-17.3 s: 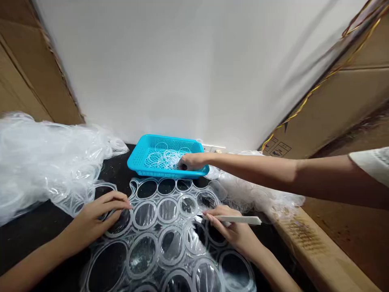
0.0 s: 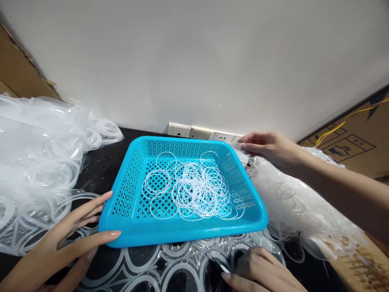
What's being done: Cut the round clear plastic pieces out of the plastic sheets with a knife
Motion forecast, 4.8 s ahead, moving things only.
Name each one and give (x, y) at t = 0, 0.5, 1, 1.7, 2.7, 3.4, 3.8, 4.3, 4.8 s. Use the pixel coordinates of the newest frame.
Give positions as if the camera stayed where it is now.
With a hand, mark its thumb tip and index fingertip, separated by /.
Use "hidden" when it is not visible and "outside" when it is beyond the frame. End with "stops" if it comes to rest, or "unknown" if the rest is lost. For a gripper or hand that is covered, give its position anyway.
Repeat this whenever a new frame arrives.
white-handled knife: hidden hidden (227, 279) outside outside (283, 256) (341, 262) (316, 250) (308, 258)
blue plastic basket: hidden hidden (183, 190) (183, 192) (187, 181) (180, 165) stops
clear plastic sheet with round pieces: (179, 272) (179, 272) (179, 272) (179, 272) (179, 272) (179, 272) (179, 272) (175, 262) (182, 268)

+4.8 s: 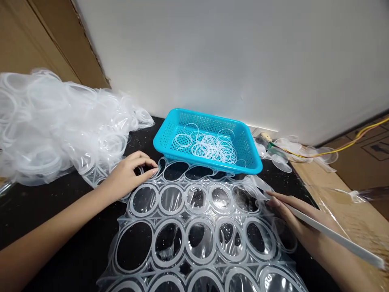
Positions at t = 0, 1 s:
white-handled knife: (322, 229) (311, 255)
left hand: (158, 170)/(157, 169) (160, 177)/(154, 180)
right hand: (275, 202)/(266, 195) (266, 221)/(249, 214)

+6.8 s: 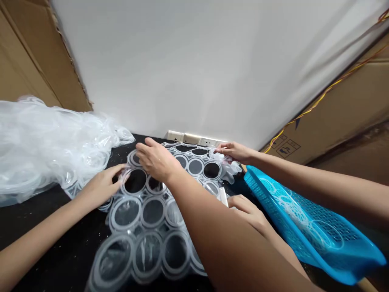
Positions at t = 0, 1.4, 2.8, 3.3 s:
white-handled knife: (224, 197) (238, 230) (240, 194) (240, 194)
left hand: (130, 173)/(129, 167) (136, 181)/(141, 179) (127, 184)/(133, 184) (106, 172)/(111, 173)
right hand: (140, 169)/(138, 164) (221, 205)/(211, 211) unknown

